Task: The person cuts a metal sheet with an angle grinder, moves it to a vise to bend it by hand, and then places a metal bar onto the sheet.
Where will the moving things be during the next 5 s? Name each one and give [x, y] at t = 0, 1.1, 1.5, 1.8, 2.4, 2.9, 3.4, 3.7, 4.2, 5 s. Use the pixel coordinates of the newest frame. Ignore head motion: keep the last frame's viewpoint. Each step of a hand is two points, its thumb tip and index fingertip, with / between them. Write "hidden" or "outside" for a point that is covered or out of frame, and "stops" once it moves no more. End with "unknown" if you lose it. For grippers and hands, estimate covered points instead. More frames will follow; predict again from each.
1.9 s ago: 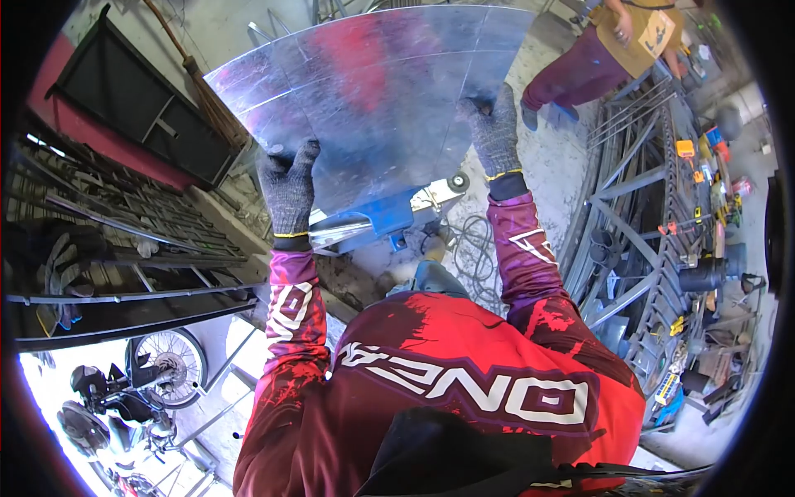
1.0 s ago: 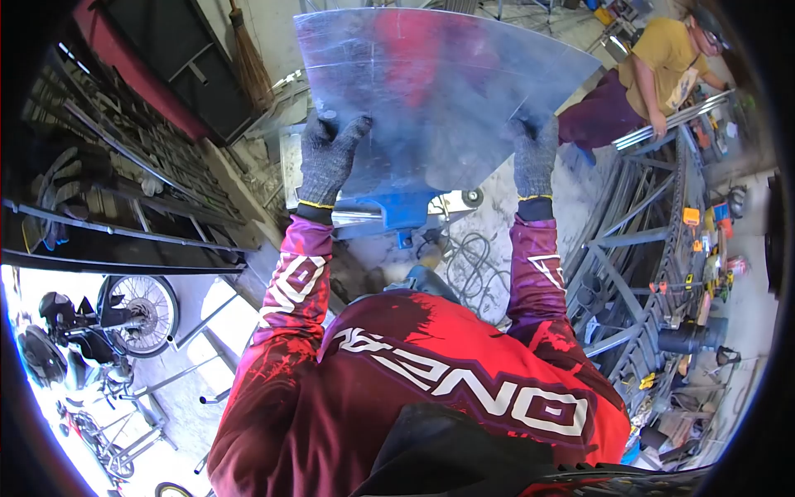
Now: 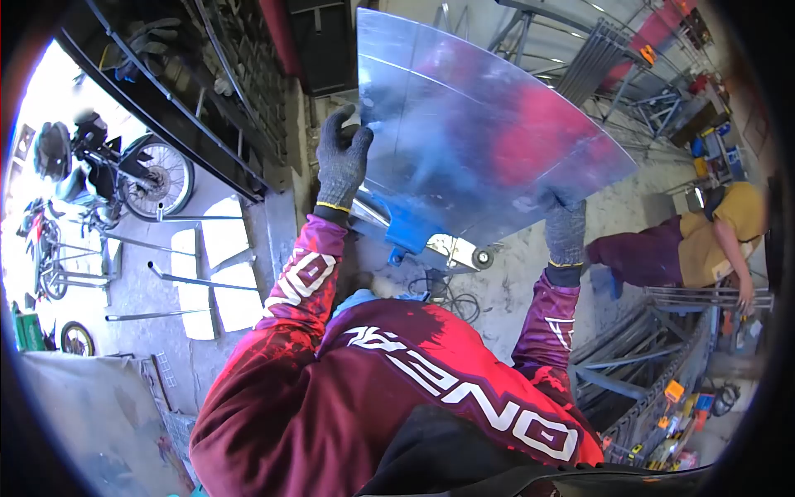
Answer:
galvanized metal sheet: [466, 134] [474, 158] [461, 145] [462, 143] [479, 154] [502, 153] [486, 146] stops
left hand: [368, 131]/[355, 113] [533, 49]/[493, 37] [543, 18]/[491, 9] outside [467, 32]/[477, 21] [459, 32]/[469, 26] [445, 31]/[468, 20] [443, 27]/[473, 21] [441, 28]/[471, 20] [460, 24]/[472, 23]
right hand: [538, 190]/[537, 190] [520, 188]/[518, 184] [525, 187]/[525, 184] [524, 190]/[525, 186] [522, 193]/[519, 188] [554, 180]/[557, 160] [544, 175]/[545, 167] stops

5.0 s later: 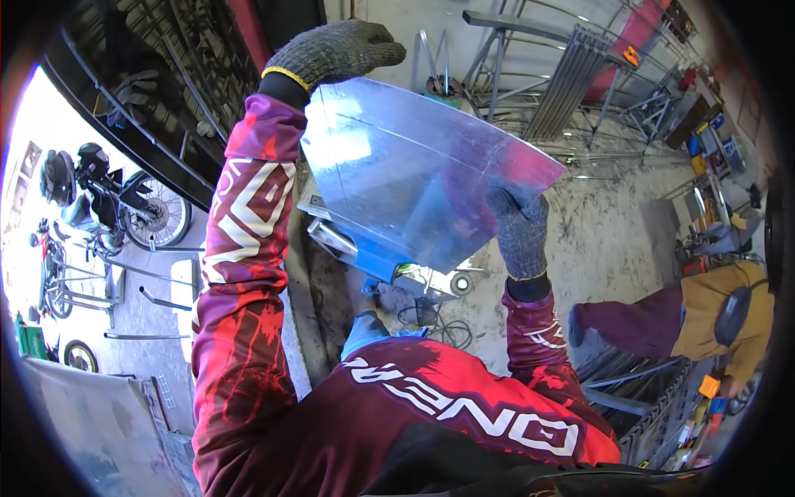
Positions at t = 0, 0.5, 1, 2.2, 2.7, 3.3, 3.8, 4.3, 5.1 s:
galvanized metal sheet: [417, 174] [419, 176] [419, 176] [420, 175] [419, 177] [418, 178] [413, 180] [398, 174] [403, 174]
left hand: [382, 55]/[399, 51] [382, 56]/[398, 52] [382, 54]/[398, 50] [398, 57]/[388, 46] [402, 59]/[392, 43] [368, 63]/[392, 51] [374, 60]/[395, 44] [319, 147]/[311, 103] [343, 149]/[324, 129]
right hand: [483, 197]/[488, 183] [482, 197]/[487, 184] [482, 198]/[487, 183] [483, 197]/[487, 183] [483, 197]/[486, 182] [482, 198]/[486, 183] [485, 200]/[489, 188] [494, 208]/[504, 194] [482, 212]/[536, 217]

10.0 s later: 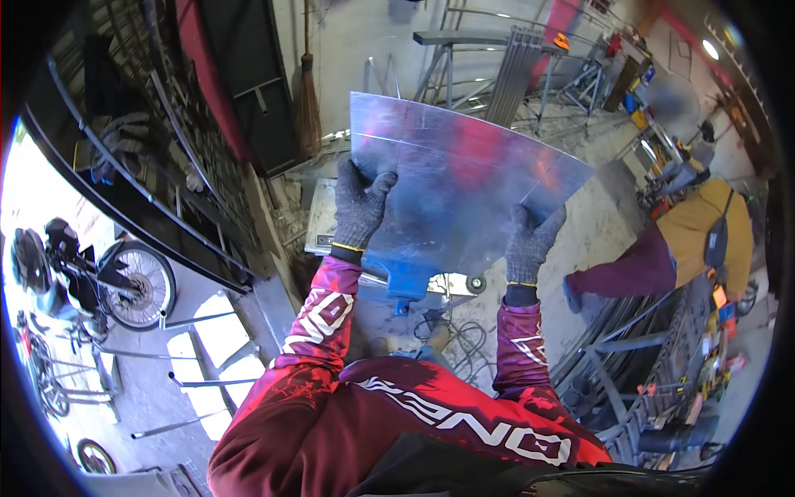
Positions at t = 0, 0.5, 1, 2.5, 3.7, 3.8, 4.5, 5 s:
galvanized metal sheet: [450, 186] [452, 185] [452, 185] [462, 198] [446, 185] [448, 184] [444, 172] [445, 157]
left hand: [390, 175]/[367, 163] [393, 174]/[369, 164] [394, 174]/[370, 163] [386, 183]/[362, 159] [383, 171]/[365, 154] [380, 166]/[364, 149] [384, 163]/[357, 161] [405, 116]/[378, 105]
right hand: [515, 207]/[556, 197] [515, 203]/[561, 198] [515, 205]/[562, 200] [518, 216]/[557, 204] [505, 216]/[506, 202] [502, 214]/[501, 207] [502, 194]/[502, 194] [530, 190]/[525, 186]

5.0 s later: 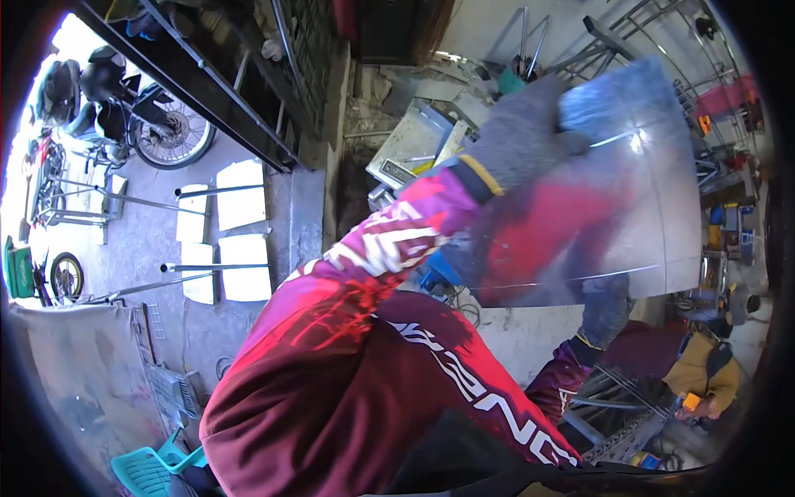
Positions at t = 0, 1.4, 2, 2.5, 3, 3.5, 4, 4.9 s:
galvanized metal sheet: [581, 205] [488, 230] [505, 244] [507, 246] [502, 238] [497, 234] stops
left hand: [585, 146]/[559, 103] [437, 278]/[476, 254] [494, 283]/[500, 266] [512, 255]/[508, 231] [490, 255]/[492, 215] [489, 223]/[478, 203] [602, 223]/[595, 225] [604, 88]/[589, 75]
right hand: [620, 285]/[619, 277] [486, 295]/[483, 285] [464, 373]/[467, 373] [463, 406]/[461, 408] [517, 374]/[516, 372] [583, 356]/[582, 356] [613, 309]/[610, 315] [631, 181]/[630, 181]

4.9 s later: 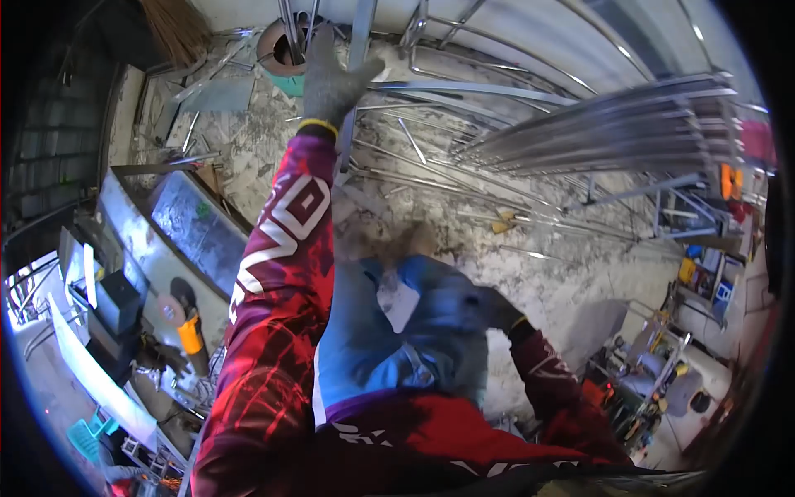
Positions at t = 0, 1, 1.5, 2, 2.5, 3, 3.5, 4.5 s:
rusty metal bar: hidden [397, 109] [400, 106] [399, 185] [364, 419] outside outside [150, 479]
left hand: [378, 63]/[327, 32] [376, 54]/[378, 39] [370, 45]/[368, 38] [352, 158]/[304, 145] [388, 407]/[388, 388] outside outside [151, 483]/[148, 476]
right hand: [458, 307]/[459, 302] [409, 98]/[413, 94] [414, 112]/[414, 105] [394, 199]/[390, 191] [410, 405]/[350, 413] [346, 494]/[327, 484] outside/[253, 488] [171, 487]/[157, 477]

